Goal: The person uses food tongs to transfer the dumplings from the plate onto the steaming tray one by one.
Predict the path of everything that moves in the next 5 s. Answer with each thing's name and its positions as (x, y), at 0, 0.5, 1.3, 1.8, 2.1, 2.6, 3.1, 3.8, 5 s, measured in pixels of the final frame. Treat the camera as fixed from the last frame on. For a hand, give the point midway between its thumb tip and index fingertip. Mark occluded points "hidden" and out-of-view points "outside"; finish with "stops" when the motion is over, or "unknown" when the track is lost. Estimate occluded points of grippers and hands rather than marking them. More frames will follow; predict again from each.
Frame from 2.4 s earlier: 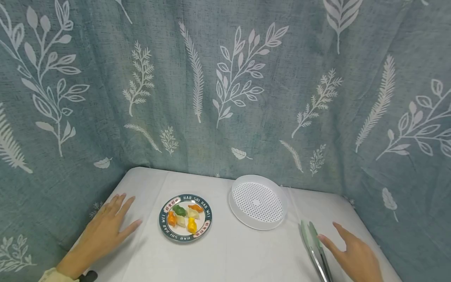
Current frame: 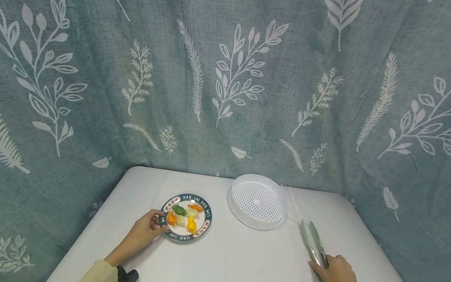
metal tongs with green tips: (317, 251) (320, 247) (315, 235) (303, 227) (293, 225) (275, 219) (259, 219) (238, 224) (219, 218)
right hand: (318, 262) (325, 253) (317, 237) (305, 229) (297, 228) (281, 221) (266, 222) (246, 226) (229, 219)

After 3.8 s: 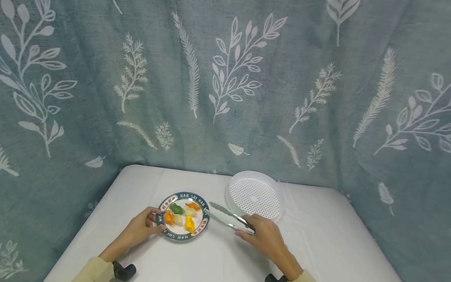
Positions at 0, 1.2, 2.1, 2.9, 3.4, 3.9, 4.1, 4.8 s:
metal tongs with green tips: (235, 220) (216, 214) (215, 215) (216, 216) (215, 216) (222, 211) (230, 209) (260, 201)
orange dumpling: (192, 206) (192, 204) (191, 201) (192, 203) (193, 203) (200, 197) (208, 194) (240, 184)
right hand: (243, 223) (226, 216) (222, 216) (223, 218) (222, 216) (231, 212) (238, 210) (267, 203)

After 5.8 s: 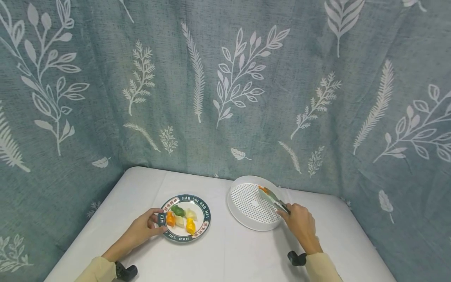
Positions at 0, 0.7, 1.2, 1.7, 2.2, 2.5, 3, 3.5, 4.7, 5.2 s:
metal tongs with green tips: (280, 204) (280, 205) (281, 203) (267, 205) (245, 218) (232, 227) (222, 241) (217, 243) (215, 239) (220, 234)
yellow dumpling: (191, 226) (191, 226) (191, 226) (191, 226) (191, 226) (191, 226) (191, 226) (191, 226) (189, 222) (195, 218)
right hand: (285, 207) (285, 210) (285, 205) (273, 206) (252, 218) (241, 229) (231, 241) (226, 244) (224, 239) (230, 235)

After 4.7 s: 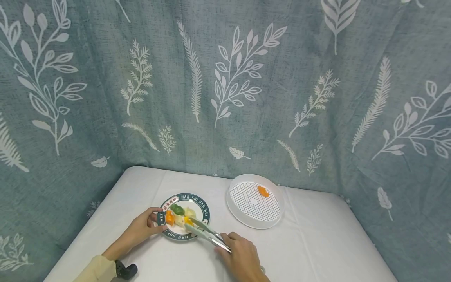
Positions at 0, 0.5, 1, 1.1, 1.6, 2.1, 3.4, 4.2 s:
metal tongs with green tips: (214, 237) (219, 233) (218, 236) (217, 236) (216, 235) (217, 233) (254, 207) (267, 198)
yellow dumpling: (188, 221) (194, 217) (194, 220) (194, 220) (194, 220) (194, 218) (234, 187) (250, 183)
right hand: (223, 237) (228, 234) (227, 237) (226, 237) (224, 237) (227, 234) (262, 209) (273, 202)

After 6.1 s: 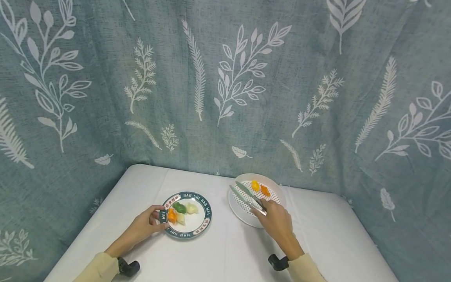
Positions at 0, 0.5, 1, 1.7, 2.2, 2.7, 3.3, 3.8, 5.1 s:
metal tongs with green tips: (254, 202) (235, 212) (224, 219) (217, 220) (215, 220) (218, 217) (238, 210) (253, 207) (266, 201)
white dumpling: (192, 208) (192, 208) (192, 208) (192, 208) (192, 208) (193, 205) (213, 193) (230, 188) (248, 186)
right hand: (260, 204) (243, 212) (232, 220) (225, 223) (223, 221) (227, 218) (244, 210) (259, 207) (272, 203)

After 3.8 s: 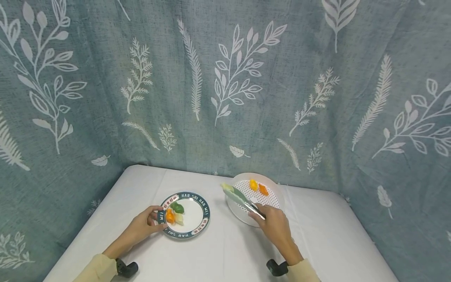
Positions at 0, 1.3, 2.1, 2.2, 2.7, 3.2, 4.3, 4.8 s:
metal tongs with green tips: (251, 206) (264, 200) (266, 199) (266, 199) (253, 203) (230, 217) (205, 231) (204, 230)
white dumpling: (228, 188) (246, 185) (248, 188) stops
right hand: (257, 206) (270, 202) (273, 202) (273, 201) (259, 204) (237, 218) (214, 230) (212, 229)

